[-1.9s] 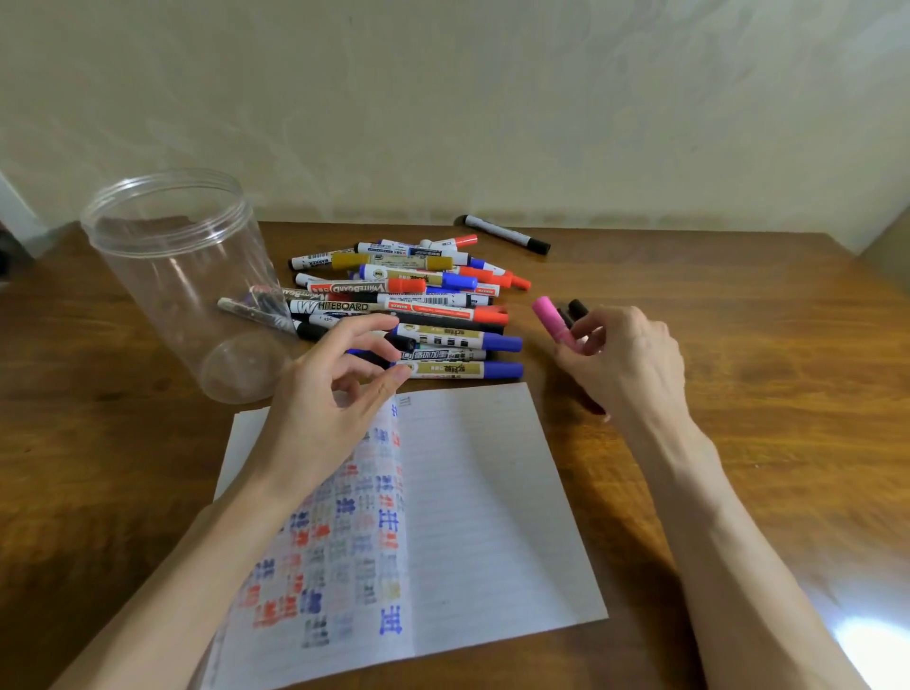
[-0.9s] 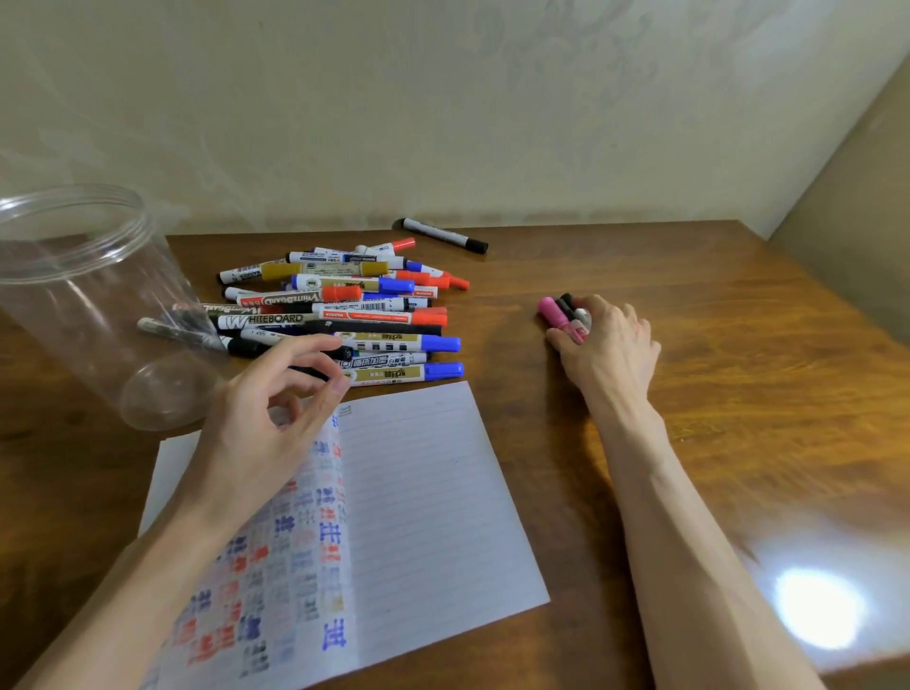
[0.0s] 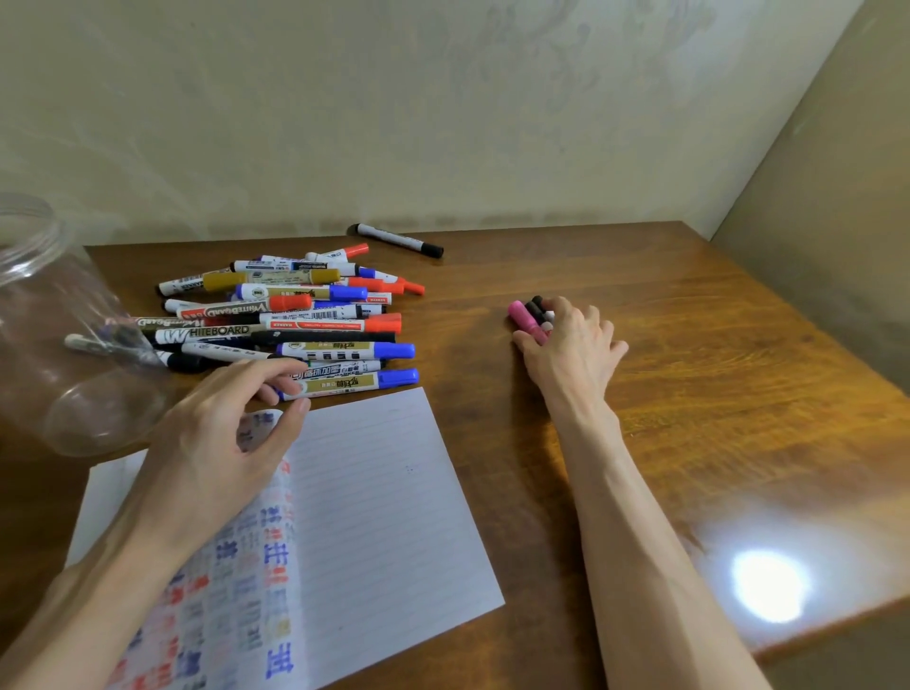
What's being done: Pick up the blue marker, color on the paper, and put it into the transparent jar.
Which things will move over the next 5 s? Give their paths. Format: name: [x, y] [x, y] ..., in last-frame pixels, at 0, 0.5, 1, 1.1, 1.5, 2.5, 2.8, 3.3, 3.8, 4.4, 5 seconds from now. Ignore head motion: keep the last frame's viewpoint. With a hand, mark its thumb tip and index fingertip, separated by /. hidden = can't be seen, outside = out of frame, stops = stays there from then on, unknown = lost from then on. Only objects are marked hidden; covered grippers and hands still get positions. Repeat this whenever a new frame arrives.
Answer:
blue-capped marker with gold label: [348, 383] [341, 384] [339, 376] [343, 363] [308, 342] [346, 353] [352, 353] [343, 362] [350, 364] [334, 360] [341, 361]
left hand: [302, 413]/[305, 375] [282, 402]/[280, 365] [279, 396]/[276, 352] [277, 392]/[263, 335] [304, 408]/[297, 369] [286, 390]/[313, 396] [291, 395]/[316, 398] [288, 395]/[306, 404] [292, 405]/[318, 410] [294, 389]/[304, 407] [291, 390]/[314, 417]
right hand: [518, 327]/[551, 299] [372, 384]/[376, 365] [375, 380]/[372, 358] [375, 369]/[378, 353] [309, 365]/[307, 381] [323, 358]/[324, 373] [326, 360]/[326, 375] [313, 360]/[317, 384] [315, 370]/[320, 382] [309, 354]/[311, 392] [309, 355]/[309, 389]

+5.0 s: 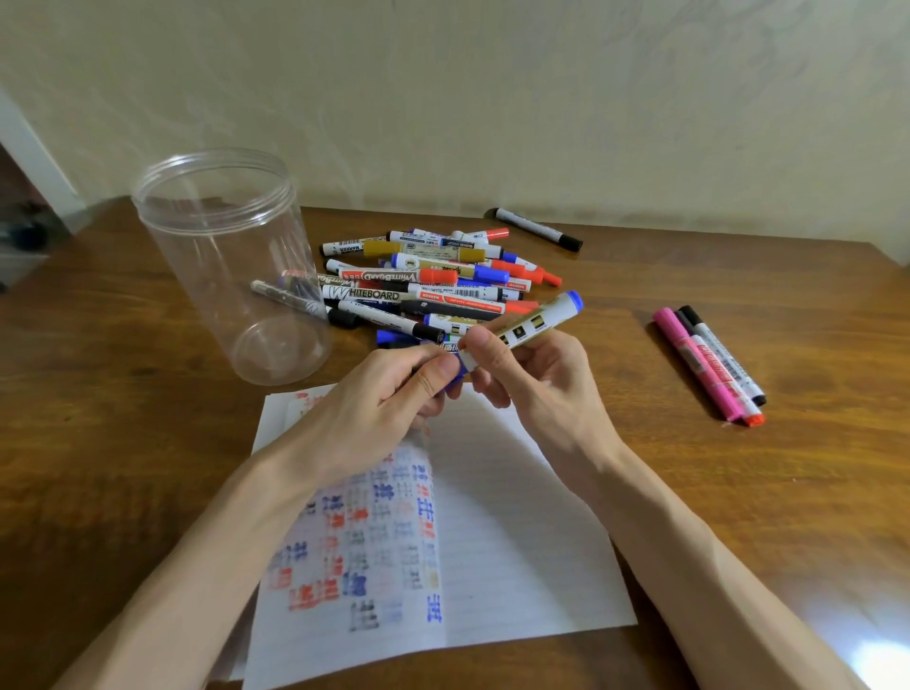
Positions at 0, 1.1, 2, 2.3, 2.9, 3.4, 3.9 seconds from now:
blue-capped marker with gold label: [508, 340] [505, 339] [508, 348] [507, 347] [495, 348] [504, 341] [555, 313]
left hand: [455, 360]/[465, 390] [454, 362]/[464, 391] [460, 372]/[463, 411] [453, 367]/[451, 413] [466, 384]/[452, 375] [458, 363]/[463, 389] [442, 349]/[452, 379]
right hand: [477, 329]/[468, 362] [477, 329]/[468, 363] [479, 334]/[481, 379] [479, 335]/[476, 373] [476, 330]/[478, 376] [488, 326]/[482, 370] [520, 307]/[514, 341]

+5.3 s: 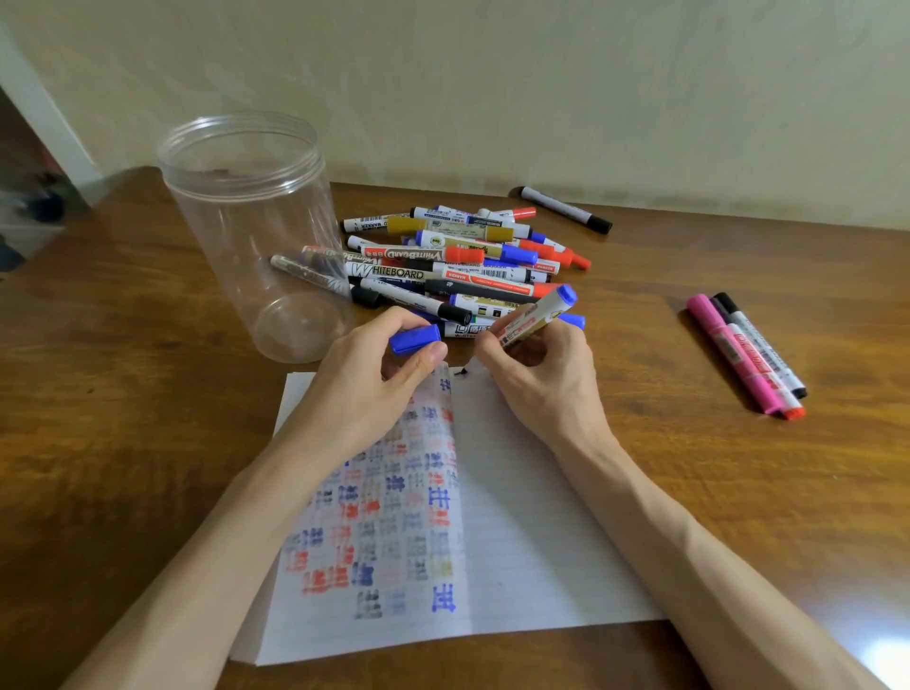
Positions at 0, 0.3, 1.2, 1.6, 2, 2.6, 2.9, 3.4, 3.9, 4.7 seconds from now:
blue-capped marker with gold label: [520, 327] [517, 329] [531, 326] [520, 331] [528, 328] [530, 328] [525, 328] [558, 314] [533, 317] [494, 343]
left hand: [444, 344]/[439, 333] [443, 343]/[436, 331] [443, 343]/[436, 330] [441, 341]/[434, 329] [441, 341]/[436, 329] [443, 341]/[436, 325] [444, 341]/[437, 329] [432, 334]/[448, 305] [442, 344]/[453, 319] [433, 345]/[446, 320]
right hand: [487, 335]/[489, 351] [479, 338]/[483, 350] [490, 337]/[493, 352] [479, 335]/[483, 345] [487, 335]/[489, 350] [493, 335]/[494, 352] [491, 336]/[496, 356] [521, 311]/[519, 319] [504, 308]/[503, 320] [510, 342]/[497, 337]

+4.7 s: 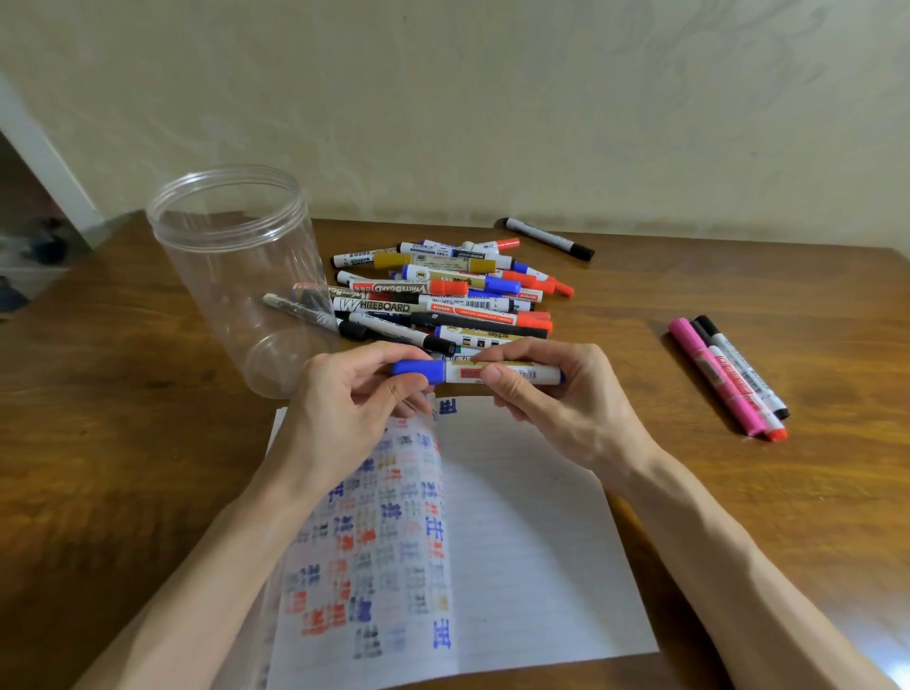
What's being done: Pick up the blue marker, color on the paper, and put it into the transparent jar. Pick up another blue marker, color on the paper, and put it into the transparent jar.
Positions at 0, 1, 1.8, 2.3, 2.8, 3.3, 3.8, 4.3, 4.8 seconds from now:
blue-capped marker with gold label: [479, 373] [437, 334] [136, 79] [230, 251] [248, 315] stops
blue-capped marker with gold label: [491, 341] [491, 341] [491, 341] [491, 341] [491, 341] [491, 341] [504, 340] [498, 306] [513, 346]
left hand: [417, 378]/[429, 354] [409, 310]/[394, 279] [67, 26]/outside [206, 182]/[179, 146] [211, 195]/[204, 183] [432, 322]/[421, 292] [413, 359]/[418, 337] [453, 365]/[452, 339] [465, 375]/[469, 345]
right hand: [490, 374]/[478, 368] [465, 376]/[475, 315] [389, 431]/[410, 438] [393, 469]/[391, 460] [390, 473]/[388, 456] [405, 458]/[402, 429] [534, 352]/[546, 326] [538, 340]/[535, 338] [502, 336]/[492, 363]

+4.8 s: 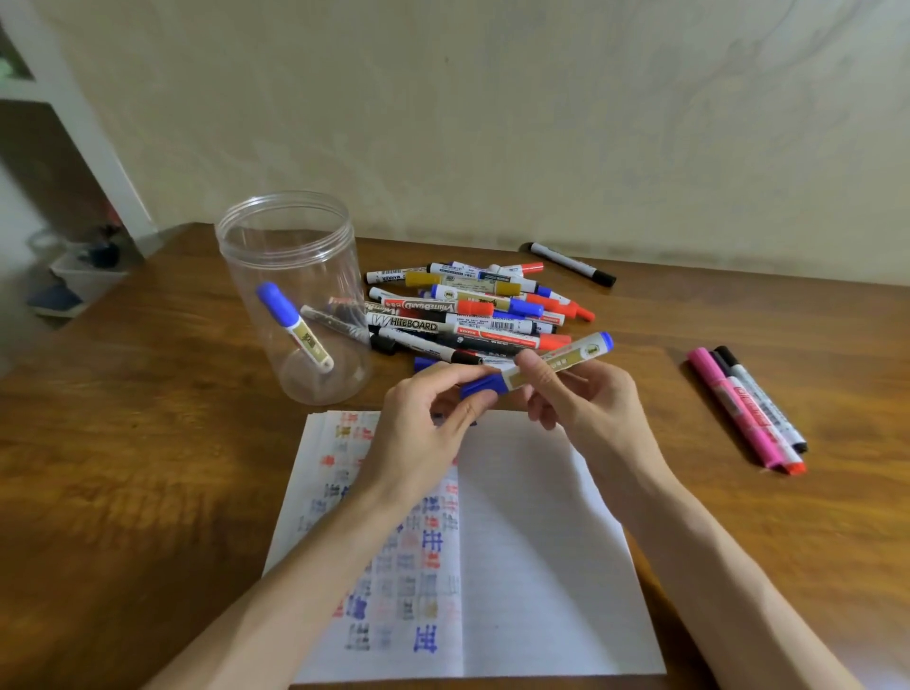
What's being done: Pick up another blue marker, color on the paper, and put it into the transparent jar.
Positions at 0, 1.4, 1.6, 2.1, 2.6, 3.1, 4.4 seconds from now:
blue-capped marker with gold label: [537, 367] [536, 368] [538, 368] [536, 373] [533, 376] [578, 364] [539, 381]
left hand: [489, 392]/[494, 364] [482, 393]/[496, 380] [481, 392]/[495, 380] [480, 395]/[489, 373] [482, 399]/[484, 368] [451, 372]/[455, 350] [442, 366]/[444, 343]
right hand: [526, 357]/[515, 382] [516, 359]/[509, 384] [516, 362]/[507, 382] [510, 362]/[502, 390] [510, 354]/[504, 390] [546, 354]/[543, 381] [500, 383]/[508, 406]

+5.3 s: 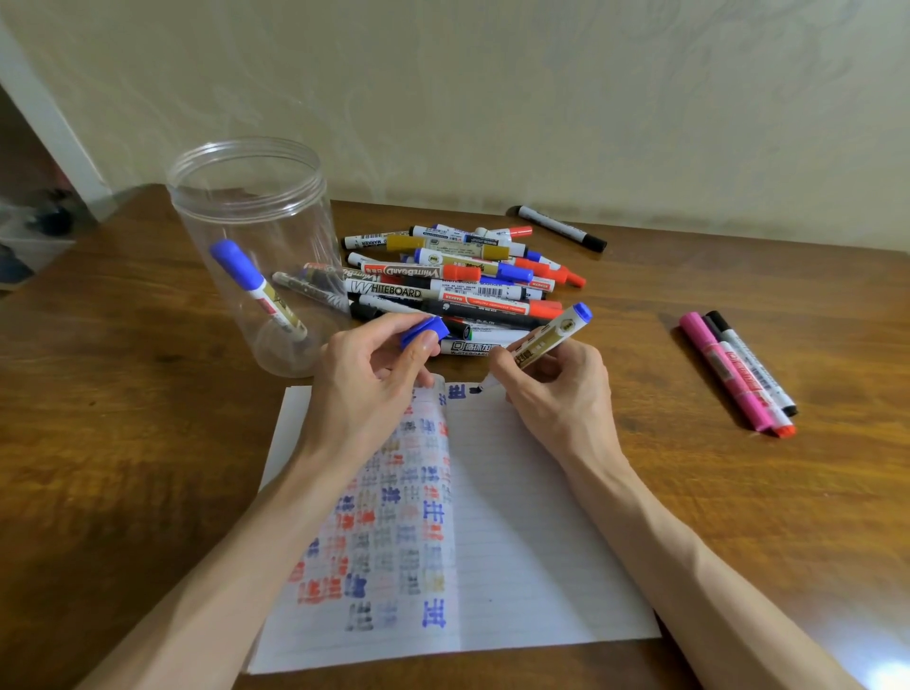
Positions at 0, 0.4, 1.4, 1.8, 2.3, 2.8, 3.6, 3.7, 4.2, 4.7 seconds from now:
blue-capped marker with gold label: [537, 346] [534, 348] [537, 346] [534, 349] [541, 346] [563, 336] [528, 336] [530, 335] [505, 345] [497, 362]
left hand: [425, 331]/[428, 310] [427, 331]/[429, 309] [426, 331]/[429, 310] [427, 332]/[430, 309] [429, 332]/[429, 309] [437, 336]/[437, 311] [449, 357]/[456, 325] [449, 356]/[458, 325] [447, 356]/[456, 328] [443, 366]/[451, 340]
right hand: [498, 352]/[503, 372] [495, 356]/[506, 380] [497, 353]/[504, 379] [496, 355]/[506, 386] [504, 351]/[511, 378] [523, 336]/[521, 351] [501, 349]/[495, 338] [505, 348]/[499, 334] [521, 335]/[505, 339] [509, 358]/[499, 360]

